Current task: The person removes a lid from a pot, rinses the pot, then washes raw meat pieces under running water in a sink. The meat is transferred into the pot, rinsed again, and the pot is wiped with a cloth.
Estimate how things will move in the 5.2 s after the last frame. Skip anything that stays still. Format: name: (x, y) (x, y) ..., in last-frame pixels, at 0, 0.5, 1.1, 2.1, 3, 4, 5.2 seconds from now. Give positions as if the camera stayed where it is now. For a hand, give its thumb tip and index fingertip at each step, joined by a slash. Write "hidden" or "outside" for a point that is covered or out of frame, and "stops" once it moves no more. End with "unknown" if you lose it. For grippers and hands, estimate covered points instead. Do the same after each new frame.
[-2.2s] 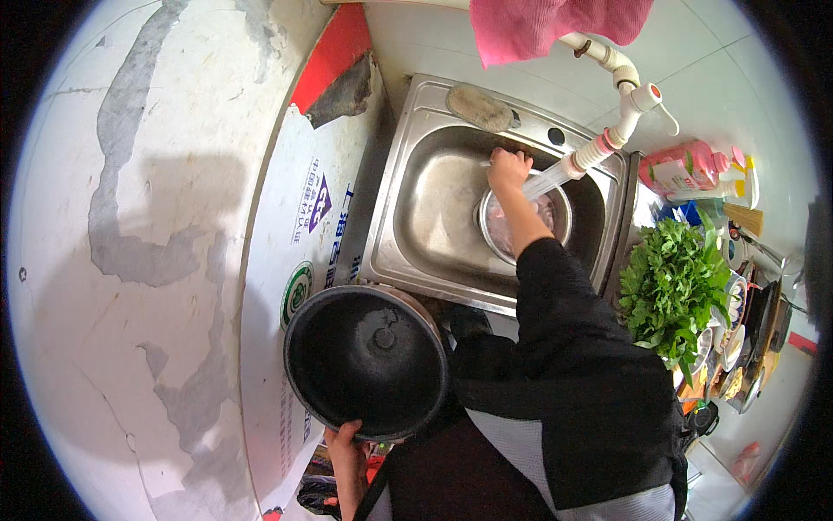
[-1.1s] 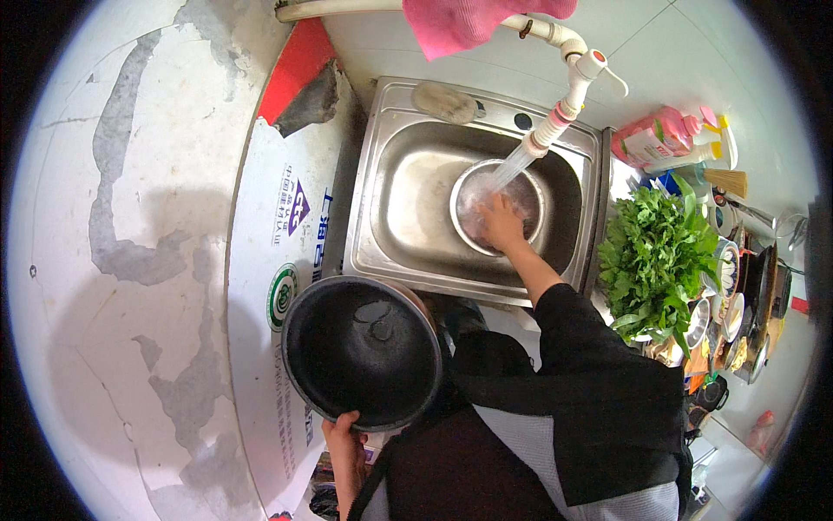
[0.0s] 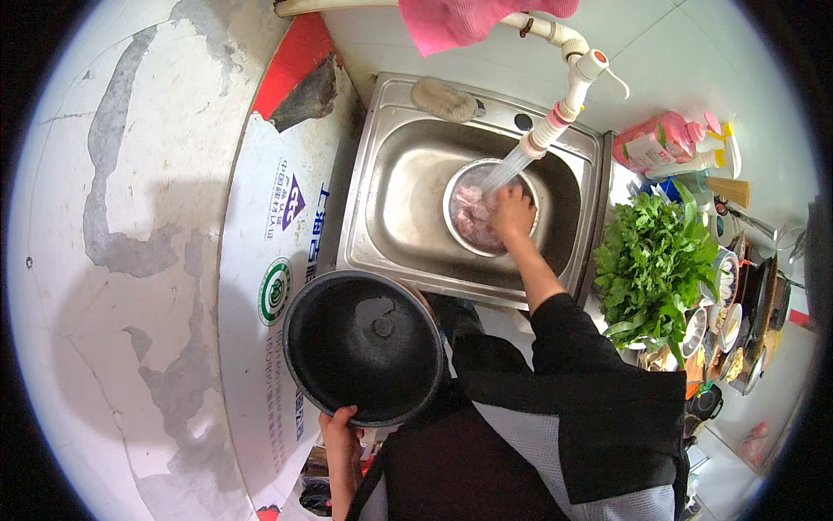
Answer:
black inner cooker pot: (363, 348) (364, 350) (367, 343) (355, 282) (398, 235) (355, 258) (385, 233)
raw meat pieces: (482, 214) (483, 219) (480, 216) (498, 197) (397, 241) (388, 238) (428, 241)
left hand: (351, 406)/(346, 397) (352, 409)/(344, 396) (352, 403)/(347, 394) (317, 350)/(311, 339) (329, 268)/(328, 244) (297, 317)/(296, 297) (322, 272)/(321, 246)
right hand: (494, 210)/(499, 193) (491, 209)/(497, 195) (484, 207)/(488, 202) (488, 202)/(495, 189) (389, 261)/(376, 247) (460, 199)/(471, 201) (445, 254)/(443, 224)

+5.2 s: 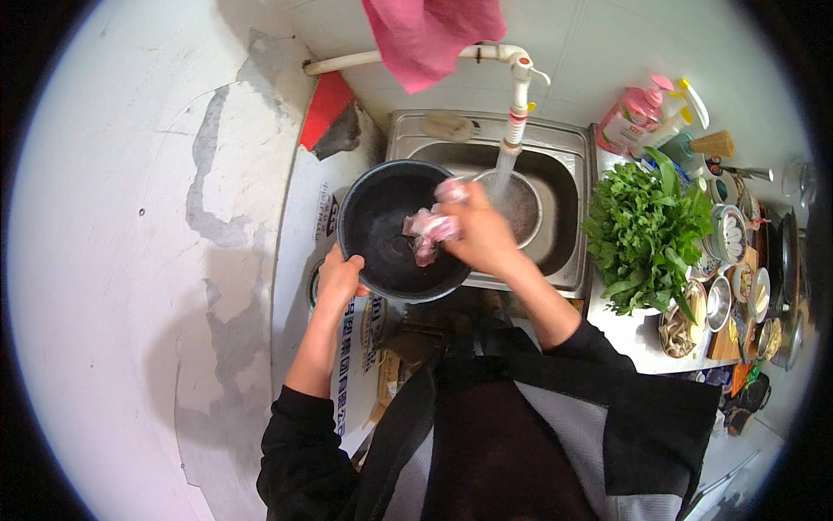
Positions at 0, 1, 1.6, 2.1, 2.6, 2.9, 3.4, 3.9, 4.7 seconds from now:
black inner cooker pot: (405, 231) (389, 237) (389, 238) (399, 234) (374, 258) (378, 263) (386, 252) (391, 248) (388, 244)
raw meat pieces: (433, 228) (406, 229) (403, 236) (417, 235) (397, 251) (399, 254) (403, 246) stops
left hand: (356, 261)/(357, 245) (336, 279)/(339, 265) (332, 276)/(334, 262) (346, 263)/(348, 248) (321, 297)/(322, 282) (326, 302)/(325, 290) (331, 289)/(334, 276) (335, 280)/(337, 263) (331, 273)/(332, 256)
right hand: (449, 238)/(444, 215) (488, 221)/(497, 217) (509, 201)/(511, 199) (424, 240)/(420, 211) (487, 208)/(499, 198) (483, 222)/(493, 214) (498, 224)/(500, 219) (511, 197)/(511, 194) (504, 209)/(509, 201)

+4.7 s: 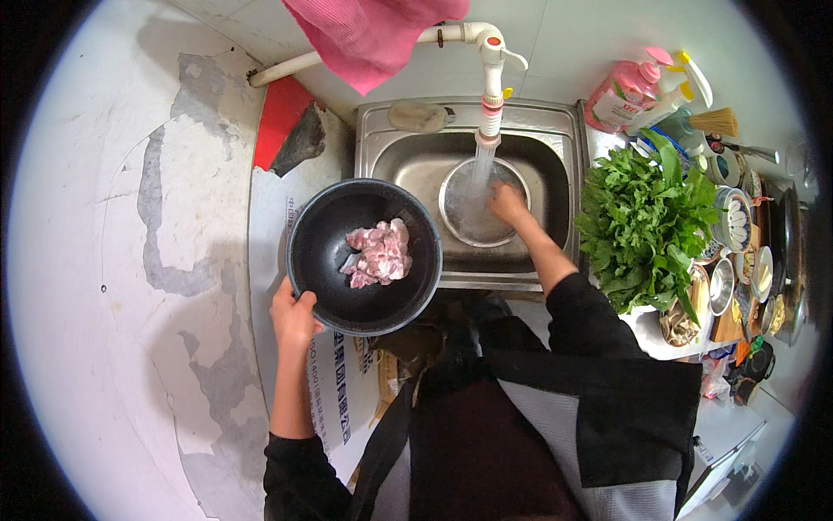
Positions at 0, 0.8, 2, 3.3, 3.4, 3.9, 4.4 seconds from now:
black inner cooker pot: (364, 257) (357, 274) (363, 277) (355, 286) (355, 291) (357, 303) (363, 335)
raw meat pieces: (379, 253) (377, 262) (383, 268) (372, 285) (371, 291) (371, 300) (373, 329)
white faucet lever: (517, 57) (517, 57) (517, 57) (516, 57) (512, 57) (497, 60) (497, 60)
left hand: (308, 296)/(308, 276) (301, 318)/(301, 297) (305, 320)/(307, 300) (294, 324)/(296, 303) (295, 329)/(297, 308) (295, 341)/(295, 312) (305, 370)/(305, 341)
right hand: (489, 199)/(493, 189) (465, 208)/(466, 204) (480, 179)/(468, 178) (530, 83)/(529, 69) (515, 82)/(518, 81) (509, 222)/(519, 223) (513, 212)/(517, 209)

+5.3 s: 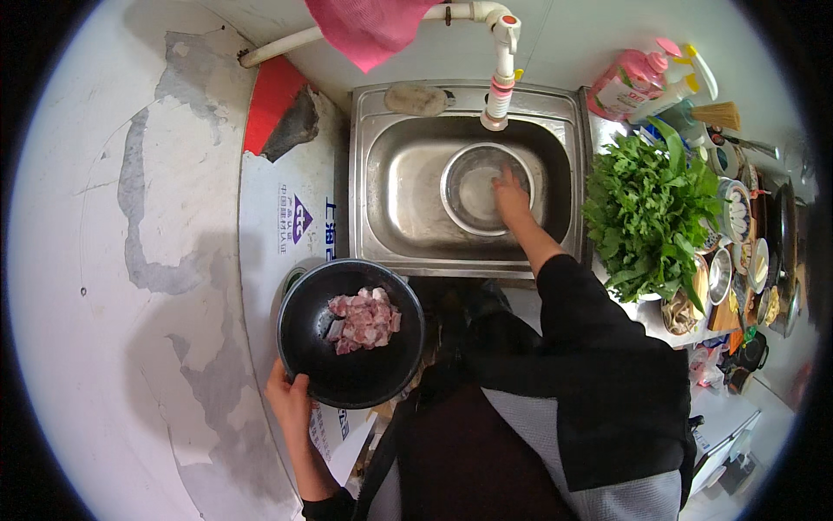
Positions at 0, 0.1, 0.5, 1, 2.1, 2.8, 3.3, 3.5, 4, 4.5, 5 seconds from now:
black inner cooker pot: (351, 333) (351, 334) (355, 322) (372, 287) (366, 339) (363, 361) (367, 358) (365, 338) (376, 275) (384, 229) (437, 240)
stainless steel bowl: (487, 189) (487, 189) (487, 189) (487, 189) (486, 175) (485, 175) (495, 176) (483, 173) (507, 199) stops
raw meat pieces: (364, 320) (365, 318) (369, 305) (377, 282) (362, 334) (355, 360) (360, 358) (368, 340) (377, 283) (402, 255) (397, 243)
left hand: (302, 380)/(299, 354) (302, 379)/(298, 354) (298, 368)/(293, 342) (302, 323)/(304, 288) (305, 365)/(297, 329) (320, 383)/(309, 354) (321, 377)/(312, 347) (309, 367)/(303, 335) (298, 293)/(299, 254) (305, 231)/(293, 204) (377, 215)/(396, 156)
right hand: (501, 190)/(501, 177) (496, 187)/(495, 178) (500, 191)/(499, 191) (515, 191)/(507, 178) (522, 175)/(526, 172) (478, 136)/(477, 113) (498, 148)/(501, 137) (519, 166)/(528, 159) (485, 211)/(484, 210) (461, 232)/(463, 226) (432, 235)/(447, 197)

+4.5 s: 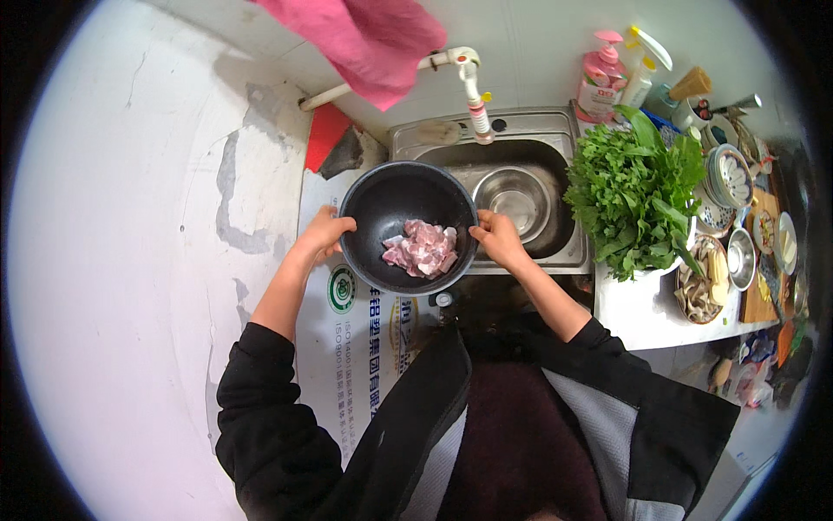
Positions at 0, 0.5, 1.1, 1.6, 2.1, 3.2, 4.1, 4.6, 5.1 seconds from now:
black inner cooker pot: (409, 228) (440, 226) (438, 199) (444, 170) (432, 189) (448, 238) (475, 169) (479, 164) (483, 163)
raw meat pieces: (423, 249) (419, 239) hidden hidden (387, 203) (472, 228) (486, 178) stops
white faucet lever: (467, 73) (467, 73) (467, 73) (467, 73) (467, 73) (467, 73) (465, 71) (480, 59) (482, 59)
left hand: (348, 225)/(341, 210) (393, 206)/(405, 165) (447, 191)/(460, 150) (454, 171)/(470, 127) (386, 176)/(395, 135) (412, 283)/(404, 284) (465, 206)/(469, 215) (471, 203)/(475, 207) (471, 201)/(478, 205)
right hand: (472, 230)/(474, 226) (448, 233)/(459, 203) (366, 216)/(377, 189) (354, 203)/(369, 170) (358, 220)/(370, 179) (469, 185)/(469, 174) (473, 77)/(473, 71) (488, 69)/(466, 67) (492, 64)/(471, 66)

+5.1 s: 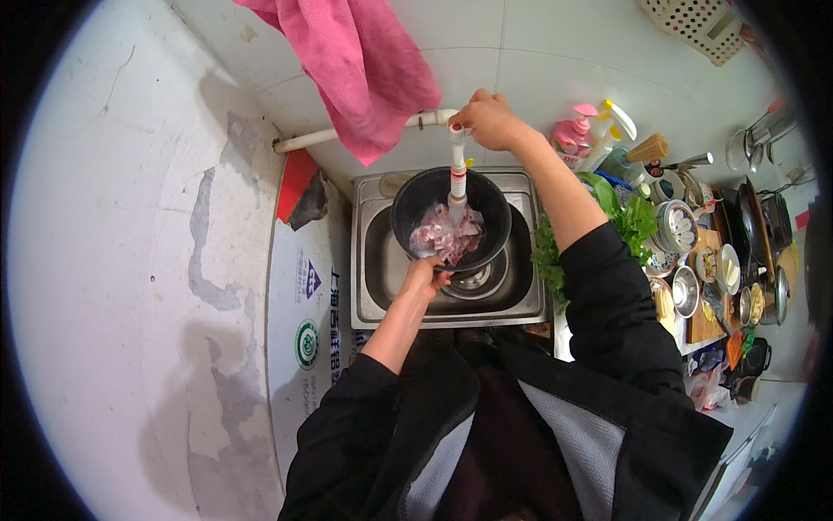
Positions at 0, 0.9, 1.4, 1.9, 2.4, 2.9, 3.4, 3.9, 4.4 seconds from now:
black inner cooker pot: (450, 221) (442, 227) (438, 223) (431, 222) (431, 225) (436, 228) (433, 228) (433, 228) (418, 234)
raw meat pieces: (446, 234) (442, 241) (441, 236) (431, 232) (425, 233) stops
left hand: (437, 258)/(443, 262) (425, 262)/(430, 267) (421, 257)/(425, 258) (411, 257)/(418, 254) (408, 255)/(417, 257) (411, 256)/(420, 259) (411, 255)/(418, 259) (408, 256)/(419, 258) (400, 252)/(408, 256)
right hand: (476, 129)/(455, 128) (500, 227)/(503, 211) (515, 225)/(516, 214) (508, 237)/(510, 237) (486, 283)/(483, 280) (485, 290)/(483, 285) (479, 287)/(483, 275) (491, 262)/(491, 251) (444, 131)/(450, 133)

